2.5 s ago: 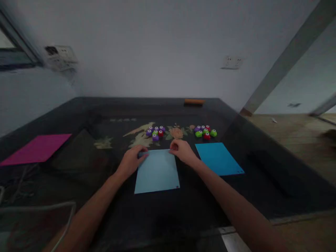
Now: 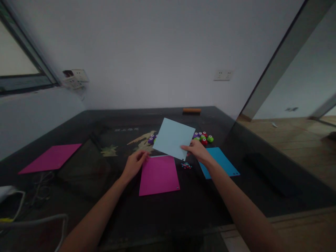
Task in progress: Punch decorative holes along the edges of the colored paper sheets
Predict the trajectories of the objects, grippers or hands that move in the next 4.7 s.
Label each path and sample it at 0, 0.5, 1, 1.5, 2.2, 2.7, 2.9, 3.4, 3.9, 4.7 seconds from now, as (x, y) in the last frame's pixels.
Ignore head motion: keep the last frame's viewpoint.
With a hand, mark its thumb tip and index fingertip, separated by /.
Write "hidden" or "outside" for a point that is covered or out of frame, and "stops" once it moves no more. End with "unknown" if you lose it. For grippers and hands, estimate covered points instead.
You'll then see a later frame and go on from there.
light blue paper sheet: (174, 139) (191, 138) (192, 137) (193, 138) (195, 135) (192, 137) (194, 136) (193, 135) (192, 136) (187, 138)
purple one-eyed craft punch: (151, 141) (151, 141) (151, 140) (149, 141) (178, 154) (181, 154) (183, 155) (184, 158) stops
left hand: (148, 153)/(149, 155) (149, 143)/(149, 140) (152, 143)/(151, 140) (150, 143)/(149, 140) (182, 158)/(180, 151) (183, 154)/(183, 151) (185, 156)/(183, 153) (187, 160)/(185, 157) (187, 161)/(185, 157) (188, 161)/(187, 159)
right hand: (180, 147)/(181, 147) (194, 148)/(194, 145) (194, 148)/(195, 145) (195, 149)/(195, 147) (197, 146)/(197, 143) (194, 149)/(193, 146) (193, 149)/(193, 147) (193, 150)/(194, 150) (192, 150)/(194, 151) (189, 154)/(190, 154)

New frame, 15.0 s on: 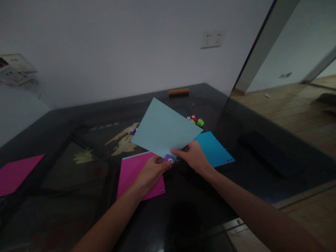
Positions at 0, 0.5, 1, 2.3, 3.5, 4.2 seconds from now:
light blue paper sheet: (165, 131) (165, 131) (166, 129) (166, 200) (164, 203) (164, 196)
purple one-eyed craft punch: (169, 160) (170, 158) (164, 156) (167, 170) (171, 173) (173, 167)
left hand: (173, 161)/(173, 156) (173, 158)/(171, 153) (169, 158)/(163, 148) (166, 181)/(166, 173) (162, 186)/(171, 175) (166, 169)/(170, 168)
right hand: (171, 151)/(173, 149) (172, 150)/(174, 150) (170, 154)/(173, 138) (176, 172)/(170, 175) (177, 181)/(177, 176) (178, 176)/(177, 171)

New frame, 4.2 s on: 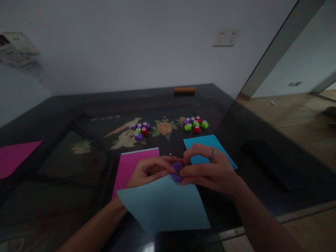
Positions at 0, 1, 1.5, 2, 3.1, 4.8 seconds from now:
light blue paper sheet: (165, 203) (160, 203) (159, 205) (158, 198) (154, 198) (158, 189)
purple one-eyed craft punch: (177, 172) (174, 175) (173, 169) (172, 166) (176, 167) (178, 161)
right hand: (182, 182)/(181, 177) (179, 184)/(177, 179) (177, 180)/(176, 176) (176, 174)/(178, 168) (178, 180)/(170, 162) (178, 169)/(171, 155)

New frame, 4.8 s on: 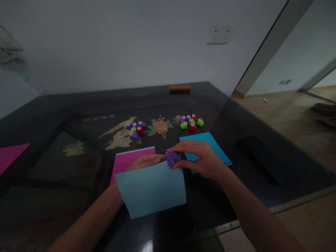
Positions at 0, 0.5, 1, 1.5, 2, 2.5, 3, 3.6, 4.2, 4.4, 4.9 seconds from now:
light blue paper sheet: (153, 188) (149, 187) (164, 187) (167, 216) (152, 227) (151, 225) (152, 224) (155, 212) (154, 209) stops
purple one-eyed craft punch: (173, 159) (172, 158) (170, 152) (165, 169) (170, 180) (168, 177) (168, 165) (171, 150) (174, 148) (174, 148) (167, 153)
left hand: (165, 161)/(169, 161) (159, 155)/(164, 157) (150, 147)/(159, 149) (166, 170)/(163, 171) (168, 180)/(167, 179) (167, 176)/(163, 177) (166, 178)/(167, 167) (163, 172)/(168, 168) (162, 167)/(167, 165) (163, 171)/(167, 165) (165, 159)/(166, 151)
right hand: (172, 167)/(166, 154) (171, 165)/(167, 153) (169, 161)/(165, 148) (165, 178)/(163, 165) (167, 165)/(167, 160) (168, 174)/(164, 173) (168, 168)/(164, 164) (172, 157)/(167, 145) (174, 153)/(169, 141) (173, 153)/(169, 142) (167, 160)/(163, 150)

